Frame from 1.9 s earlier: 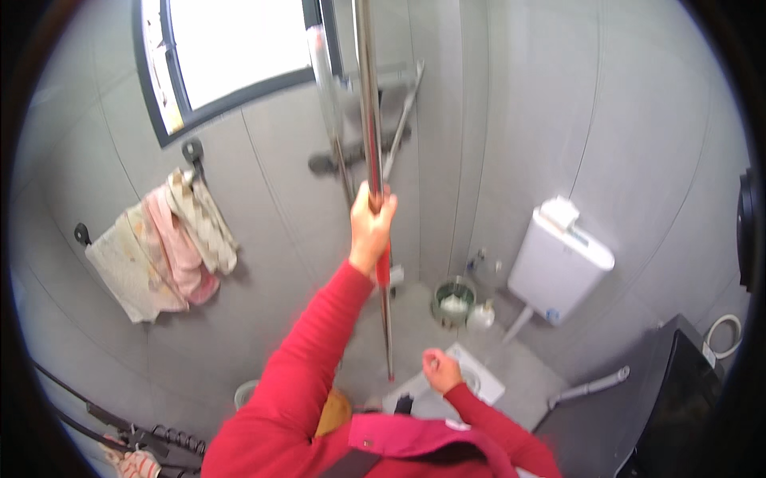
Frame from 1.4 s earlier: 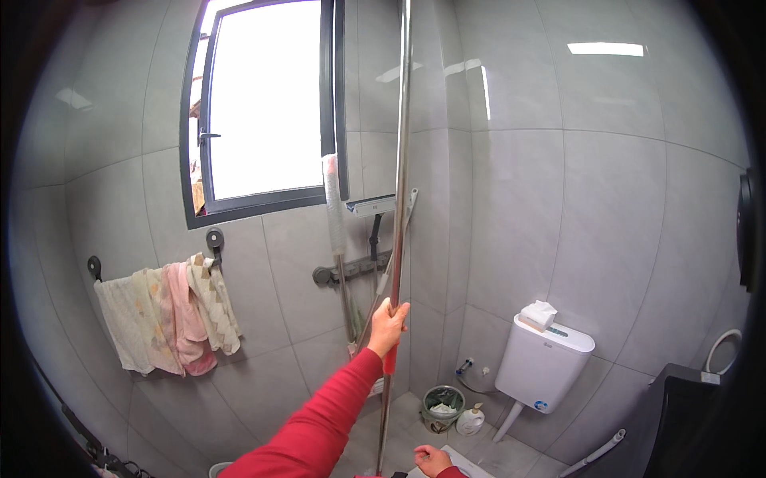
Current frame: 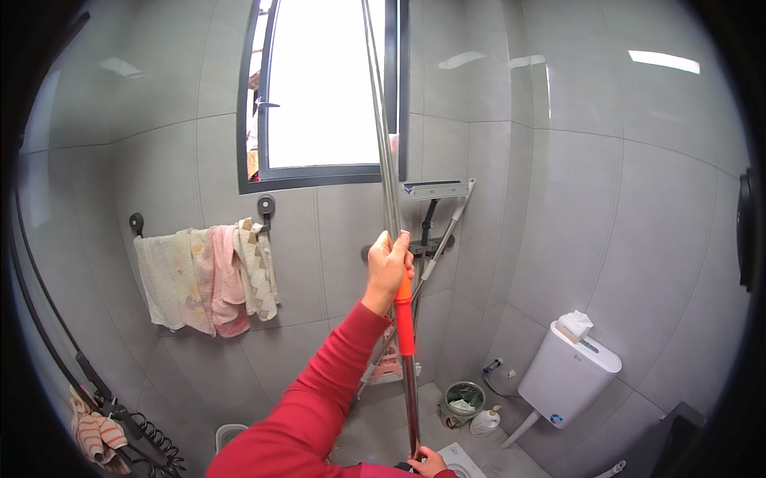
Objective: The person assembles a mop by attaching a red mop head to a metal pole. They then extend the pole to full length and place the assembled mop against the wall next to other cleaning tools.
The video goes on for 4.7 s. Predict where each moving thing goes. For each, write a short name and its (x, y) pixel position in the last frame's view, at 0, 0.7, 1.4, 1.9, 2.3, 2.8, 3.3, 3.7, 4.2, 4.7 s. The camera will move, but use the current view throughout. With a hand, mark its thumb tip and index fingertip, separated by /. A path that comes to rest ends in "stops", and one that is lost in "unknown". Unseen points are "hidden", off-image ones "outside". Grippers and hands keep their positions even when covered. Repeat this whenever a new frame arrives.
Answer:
red flat mop with metal pole and orange grip: (403, 299) (358, 271) (352, 266) (350, 254) (359, 228) (347, 255) (325, 242) (357, 338) (357, 297) (380, 383)
left hand: (409, 235)/(411, 240) (361, 222)/(355, 219) (358, 233)/(341, 215) (360, 218)/(345, 199) (362, 196)/(347, 178) (351, 218)/(337, 201) (327, 209)/(316, 191) (358, 315)/(341, 297) (358, 216)/(353, 217) (374, 303)/(360, 291)
right hand: (408, 459)/(411, 454) (392, 462)/(394, 458) (366, 439)/(371, 439) (360, 437)/(365, 435) (363, 420)/(367, 418) (360, 434)/(362, 432) (354, 423)/(356, 419) (376, 457)/(379, 452) (369, 410)/(376, 416) (385, 470)/(390, 467)

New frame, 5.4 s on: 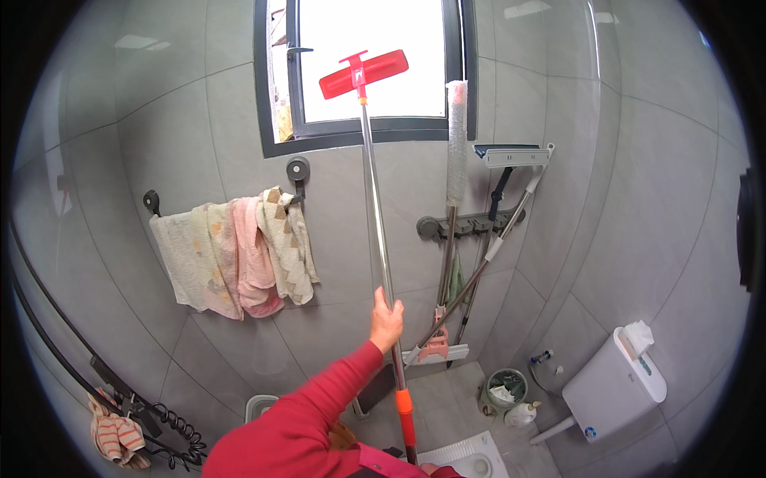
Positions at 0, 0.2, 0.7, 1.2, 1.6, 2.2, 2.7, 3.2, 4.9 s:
red flat mop with metal pole and orange grip: (402, 392) (399, 381) (412, 397) (422, 415) (411, 311) (412, 148) (389, 166) (411, 324) (437, 382)
left hand: (401, 302)/(385, 289) (391, 278)/(377, 264) (408, 306)/(394, 295) (426, 323)/(409, 309) (409, 190)/(392, 176) (420, 100)/(392, 81) (394, 119)/(375, 103) (417, 285)/(398, 260) (460, 209)/(460, 214)
right hand: (412, 475)/(418, 473) (412, 469)/(419, 467) (415, 472)/(420, 469) (413, 475)/(417, 472) (410, 455)/(413, 452) (405, 417)/(409, 413) (401, 419)/(407, 415) (405, 447)/(407, 442) (413, 434)/(419, 429)

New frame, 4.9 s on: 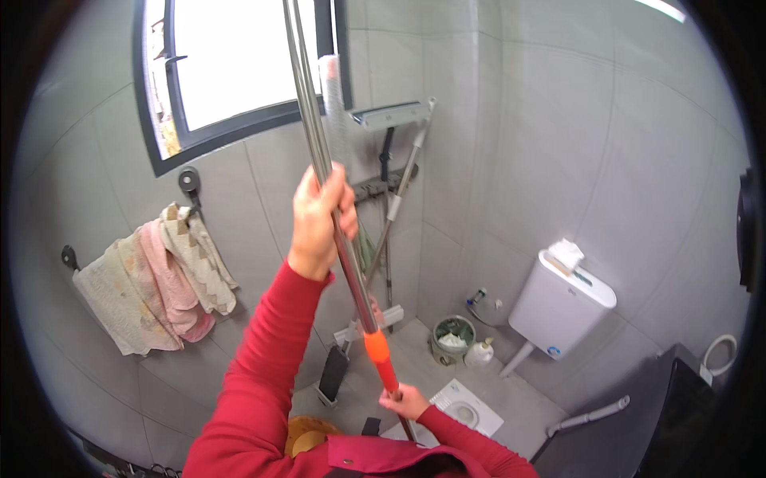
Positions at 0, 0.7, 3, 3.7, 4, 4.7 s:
red flat mop with metal pole and orange grip: (376, 347) (388, 270) hidden hidden (379, 290) (341, 309)
metal hook pole with white grips: hidden outside (594, 415) (558, 406) (540, 404) (561, 363)
white squat toilet cover: hidden (449, 455) (485, 408) (469, 407) (460, 420) (460, 420)
left hand: (339, 173)/(341, 179) (386, 73)/(390, 84) unknown
right hand: (380, 404)/(384, 397) (449, 442)/(454, 435) (600, 384)/(597, 393) (554, 397)/(556, 399) (522, 405)/(522, 409) (588, 315)/(595, 306)

